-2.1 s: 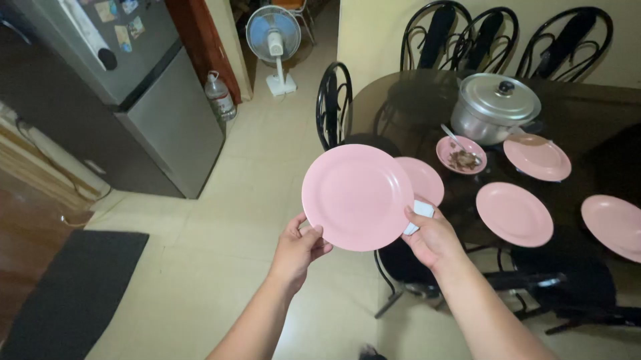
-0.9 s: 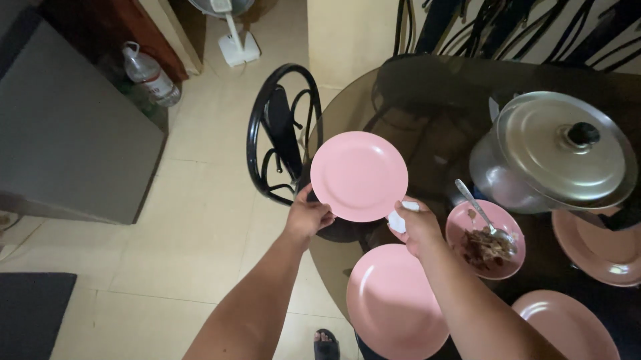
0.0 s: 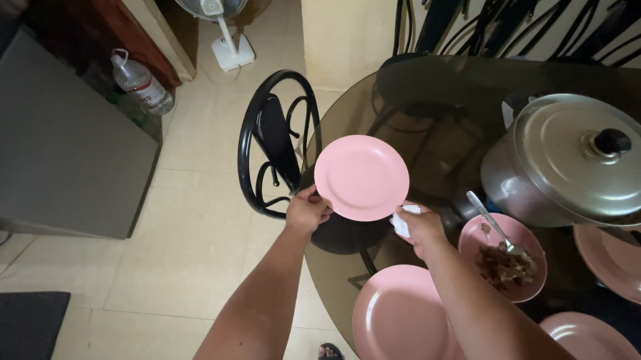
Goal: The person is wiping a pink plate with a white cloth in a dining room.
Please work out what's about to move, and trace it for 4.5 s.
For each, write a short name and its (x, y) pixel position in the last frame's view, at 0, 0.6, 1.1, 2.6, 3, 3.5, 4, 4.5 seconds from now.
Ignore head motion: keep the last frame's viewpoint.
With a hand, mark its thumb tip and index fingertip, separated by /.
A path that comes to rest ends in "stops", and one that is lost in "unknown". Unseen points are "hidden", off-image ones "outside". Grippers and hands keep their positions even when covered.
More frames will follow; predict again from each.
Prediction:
white cloth: (405, 220) (451, 249) outside hidden hidden hidden hidden hidden
left hand: (328, 199)/(319, 185) (270, 204)/(301, 194) (334, 323)/(420, 322) unknown
right hand: (397, 208)/(398, 204) (461, 239)/(451, 223) outside unknown

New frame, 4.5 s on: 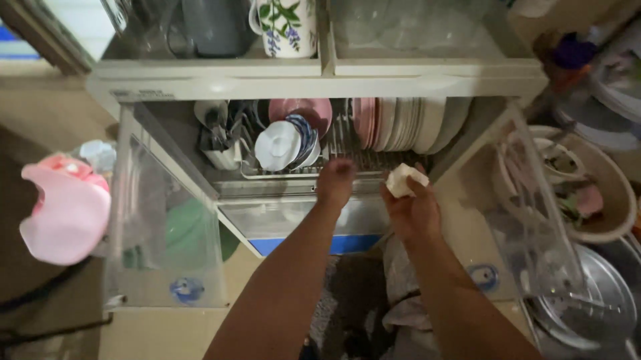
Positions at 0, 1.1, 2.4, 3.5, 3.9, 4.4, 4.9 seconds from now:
white cloth: (405, 180) (407, 154) (315, 232) hidden hidden hidden hidden
pink plate: (358, 122) (370, 108) (257, 359) hidden hidden hidden hidden
left hand: (354, 167)/(351, 165) (378, 119)/(361, 114) outside/(208, 332) unknown
right hand: (413, 177)/(413, 165) (447, 147)/(417, 133) (332, 219)/(306, 208) unknown

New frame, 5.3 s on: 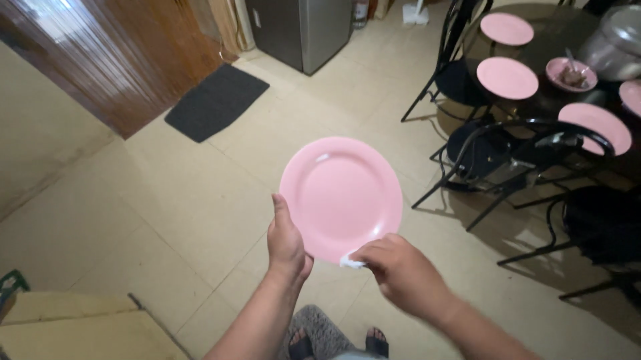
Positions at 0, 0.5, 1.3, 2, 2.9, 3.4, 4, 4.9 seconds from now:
white cloth: (352, 261) (388, 219) (378, 229) (329, 233) (404, 187) (368, 254) (375, 229) (368, 171)
pink plate: (340, 200) (346, 205) (351, 196) (367, 203) (340, 189) (333, 187) (348, 203) (376, 231)
left hand: (273, 197)/(304, 191) (283, 209)/(313, 201) (292, 208)/(329, 198) (293, 214)/(344, 208) (275, 201)/(314, 187) (273, 204)/(309, 189) (291, 211)/(320, 199) (302, 226)/(342, 216)
right hand: (376, 261)/(360, 250) (394, 233)/(384, 225) (392, 247)/(377, 230) (340, 254)/(328, 234) (420, 193)/(404, 188) (391, 253)/(373, 242) (385, 234)/(375, 232) (364, 186)/(362, 175)

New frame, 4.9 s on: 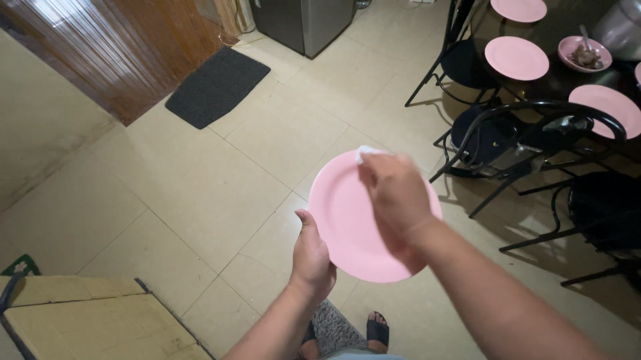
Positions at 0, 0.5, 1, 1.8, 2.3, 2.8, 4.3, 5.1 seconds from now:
white cloth: (366, 154) (332, 173) (339, 167) (367, 196) (393, 178) (407, 137) (336, 212) (322, 193)
pink plate: (374, 216) (370, 220) (380, 219) (342, 183) (343, 190) (365, 204) (332, 178) (353, 193)
left hand: (299, 211)/(340, 200) (289, 212)/(329, 201) (304, 205)/(342, 196) (277, 183)/(303, 173) (287, 188)/(304, 178) (303, 196)/(321, 186) (270, 183)/(291, 171) (283, 189)/(310, 177)
right hand: (362, 169)/(359, 159) (333, 193)/(329, 188) (338, 186)/(330, 171) (384, 212)/(369, 209) (396, 192)/(386, 181) (415, 152)/(403, 140) (352, 222)/(340, 216) (335, 209)/(330, 209)

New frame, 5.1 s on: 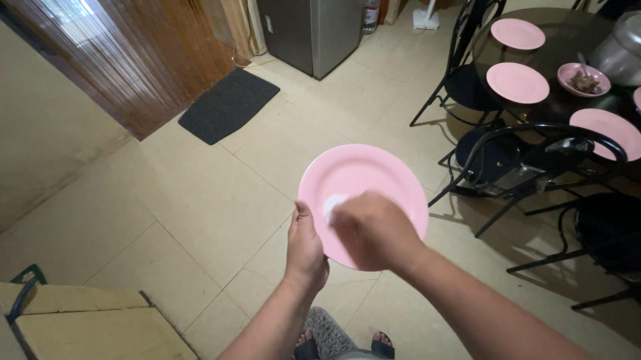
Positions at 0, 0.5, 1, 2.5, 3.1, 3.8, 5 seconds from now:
white cloth: (334, 206) (391, 172) (382, 181) (362, 186) (347, 236) (324, 218) (327, 184)
pink plate: (363, 207) (365, 207) (362, 208) (353, 215) (334, 202) (366, 214) (369, 233)
left hand: (297, 202)/(321, 191) (297, 203)/(323, 193) (294, 203)/(320, 193) (285, 207)/(314, 196) (268, 204)/(297, 195) (300, 210)/(332, 203) (301, 223)/(325, 212)
right hand: (346, 222)/(341, 222) (407, 177)/(391, 162) (393, 195)/(380, 171) (352, 208)/(356, 197) (352, 243)/(343, 234) (327, 230)/(325, 224) (326, 202)/(323, 191)

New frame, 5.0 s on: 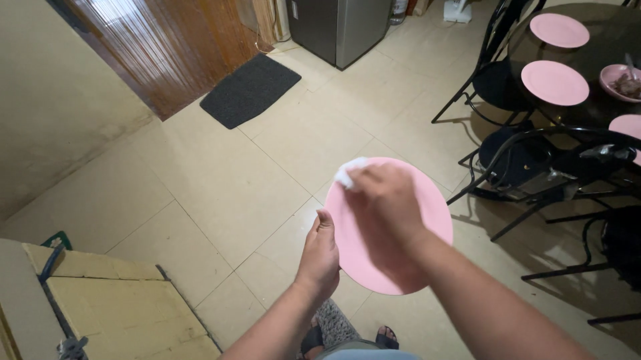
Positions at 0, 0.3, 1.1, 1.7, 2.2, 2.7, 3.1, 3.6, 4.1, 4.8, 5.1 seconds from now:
white cloth: (350, 172) (407, 177) (377, 201) (412, 201) (444, 185) (374, 226) (363, 241) (423, 206) (407, 222) (362, 246) (350, 240)
pink plate: (388, 225) (365, 207) (372, 200) (347, 185) (371, 190) (376, 198) (374, 195) (363, 194) (363, 198) (367, 198) (385, 210)
left hand: (320, 210)/(344, 201) (302, 198)/(328, 190) (308, 194)/(334, 188) (279, 186)/(305, 177) (308, 188)/(325, 185) (320, 184)/(358, 182) (312, 191)/(344, 184) (301, 193)/(330, 185) (305, 197)/(331, 187) (306, 200)/(338, 191) (316, 203)/(357, 197)
right hand: (347, 191)/(346, 179) (397, 191)/(402, 181) (376, 225)/(368, 206) (419, 215)/(409, 208) (431, 186)/(427, 177) (378, 240)/(372, 227) (374, 259)/(362, 240) (423, 216)/(417, 202) (417, 237)/(407, 223) (375, 267)/(361, 243) (362, 262)/(346, 239)

